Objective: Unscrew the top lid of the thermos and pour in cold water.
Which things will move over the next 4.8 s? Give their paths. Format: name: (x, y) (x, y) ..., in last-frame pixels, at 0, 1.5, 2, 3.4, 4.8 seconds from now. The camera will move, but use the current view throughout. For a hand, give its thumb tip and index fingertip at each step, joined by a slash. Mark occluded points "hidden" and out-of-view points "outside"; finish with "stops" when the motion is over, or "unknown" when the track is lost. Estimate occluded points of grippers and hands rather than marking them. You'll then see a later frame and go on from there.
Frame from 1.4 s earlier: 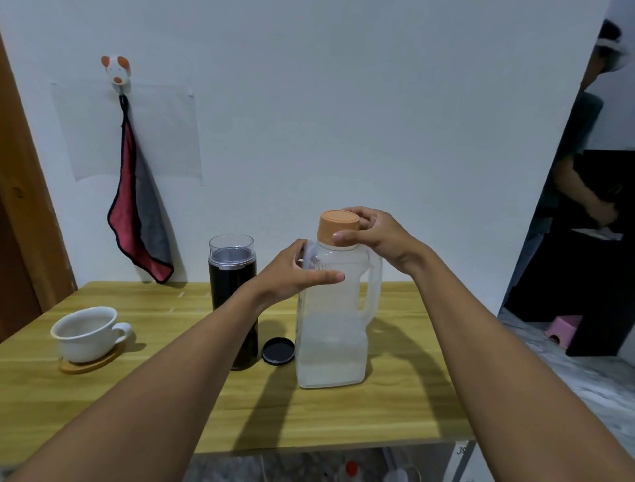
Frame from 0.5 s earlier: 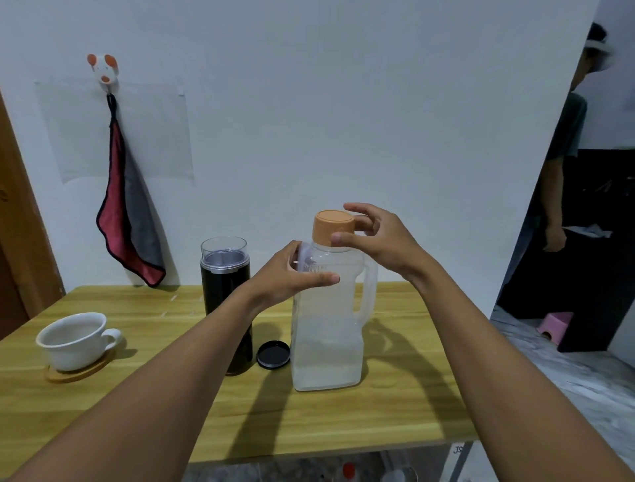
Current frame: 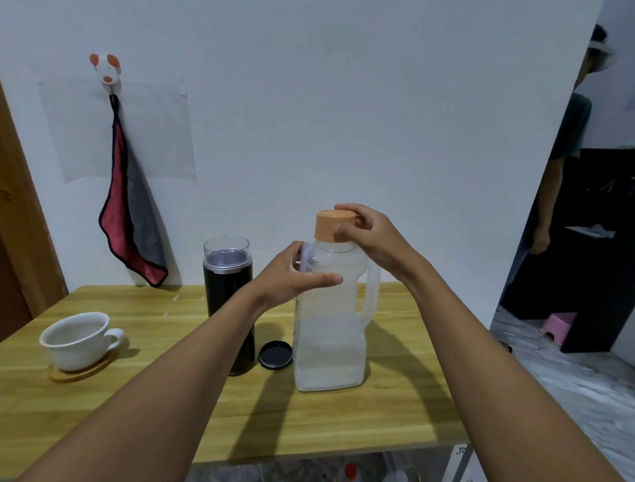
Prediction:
translucent plastic water jug: (331, 314) (333, 311) (328, 301) (313, 237) (319, 215)
orange jug cap: (335, 226) (381, 360) stops
left hand: (340, 277)/(323, 251) (340, 279)/(325, 253) (333, 264)/(320, 242) (247, 267)/(234, 246) (247, 271)/(233, 251)
right hand: (331, 232)/(334, 209) (377, 305)/(370, 297) (350, 228)/(363, 263) (268, 184)/(324, 196) (249, 198)/(301, 185)

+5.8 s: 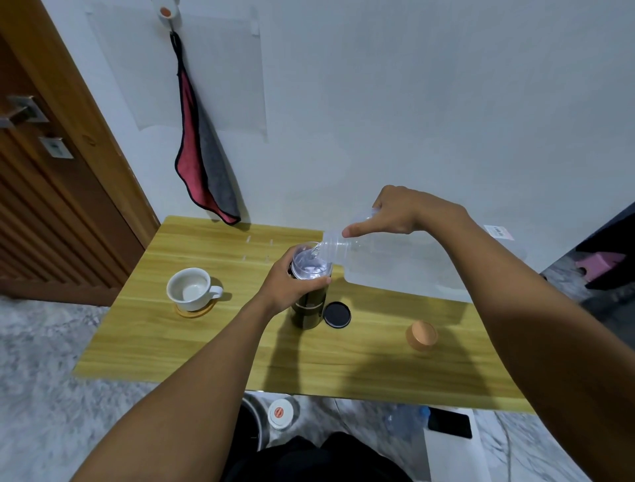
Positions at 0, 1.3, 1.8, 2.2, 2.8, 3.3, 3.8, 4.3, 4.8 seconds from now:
translucent plastic water jug: (417, 260) (416, 258) (416, 259) (411, 269) (427, 245) (406, 275) (410, 275) (409, 276) (405, 277)
orange jug cap: (423, 335) (423, 335) (423, 335) (423, 335) (423, 335) (423, 335) (423, 335) (447, 308) (442, 214)
left hand: (330, 282)/(314, 248) (328, 283)/(314, 249) (328, 284)/(314, 249) (331, 283)/(315, 248) (416, 227)/(405, 190) (420, 269)/(401, 228) (419, 267)/(406, 229) (418, 267)/(402, 227) (417, 266)/(402, 224)
right hand: (340, 234)/(392, 213) (340, 233)/(389, 211) (341, 231)/(390, 210) (347, 232)/(398, 217) (427, 178)/(458, 203) (433, 232)/(420, 250) (434, 302)/(431, 299) (438, 300)/(439, 304) (426, 214)/(436, 195)

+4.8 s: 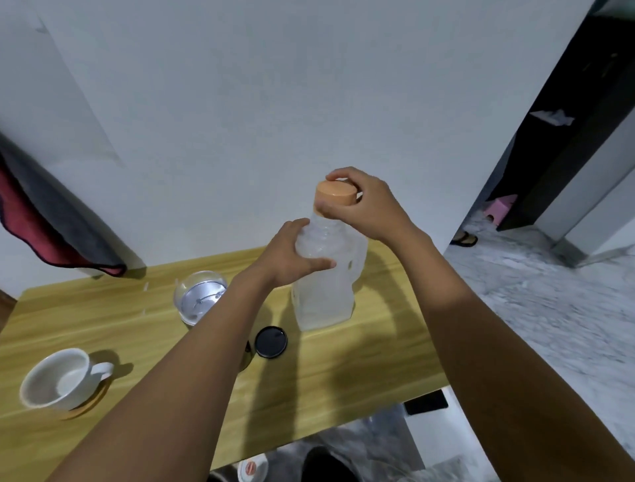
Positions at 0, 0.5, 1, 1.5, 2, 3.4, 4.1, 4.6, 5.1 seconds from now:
translucent plastic water jug: (325, 277) (321, 316) (326, 327) (325, 329) (326, 331) (330, 329) (333, 328) (333, 269) (326, 234)
orange jug cap: (335, 197) (326, 219) (325, 218) (325, 216) (326, 218) (326, 214) (325, 213) (325, 181) (314, 161)
left hand: (333, 261)/(307, 220) (335, 262)/(315, 216) (333, 257)/(314, 210) (333, 258)/(317, 217) (335, 260)/(317, 218) (333, 259)/(313, 215) (331, 278)/(300, 237) (327, 229)/(309, 204) (317, 204)/(299, 185)
right hand: (318, 201)/(326, 179) (312, 224)/(313, 200) (304, 226)/(320, 199) (313, 218)/(319, 200) (318, 227)/(324, 196) (318, 233)/(324, 207) (358, 232)/(343, 235) (351, 195)/(342, 210) (339, 174)/(325, 185)

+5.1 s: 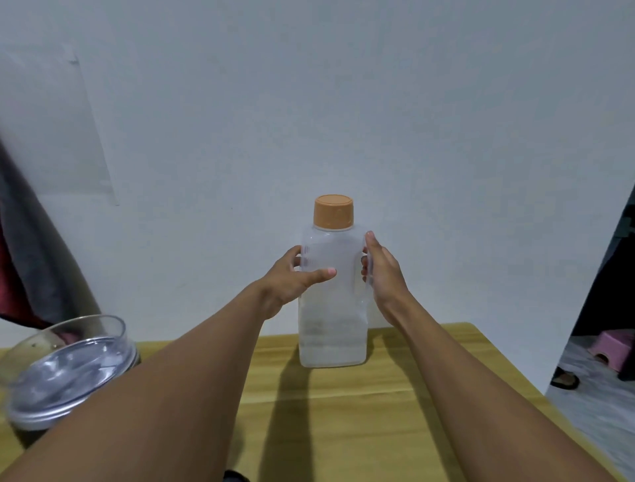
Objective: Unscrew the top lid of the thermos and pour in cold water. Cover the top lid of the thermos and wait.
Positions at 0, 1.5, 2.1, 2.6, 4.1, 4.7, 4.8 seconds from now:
translucent plastic water jug: (333, 294) (284, 338) stops
round black thermos lid: (235, 477) outside (244, 347) (108, 310) (83, 335) stops
left hand: (335, 269)/(316, 248) (115, 385)/(81, 306) (109, 390)/(93, 325) (112, 409)/(95, 345) (106, 413)/(74, 325) (106, 412)/(65, 320) (106, 413)/(68, 318)
right hand: (367, 231)/(351, 253) outside/(213, 481) (238, 315)/(236, 319) (91, 273)/(90, 289) (127, 366)/(124, 327) outside/(136, 369) outside/(131, 370)

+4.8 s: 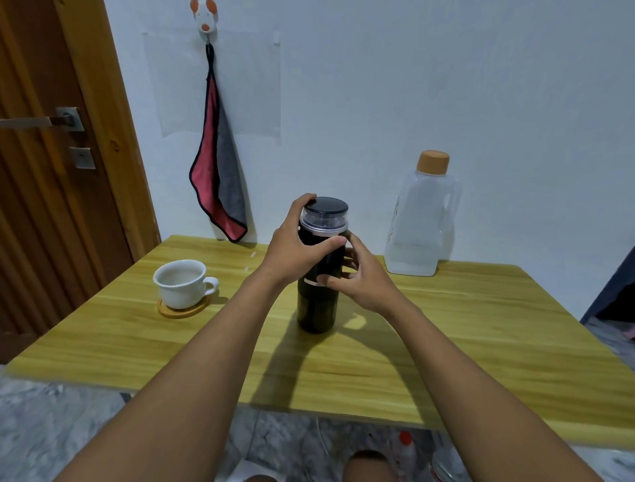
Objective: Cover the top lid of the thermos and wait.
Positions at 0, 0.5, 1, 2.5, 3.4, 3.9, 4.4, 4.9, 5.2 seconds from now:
left hand: (342, 239)/(319, 196) (341, 241)/(321, 219) (342, 240)/(322, 218) (286, 318)/(273, 301) stops
right hand: (317, 278)/(331, 232) (317, 279)/(331, 231) (318, 279)/(332, 233) (341, 319)/(351, 304) stops

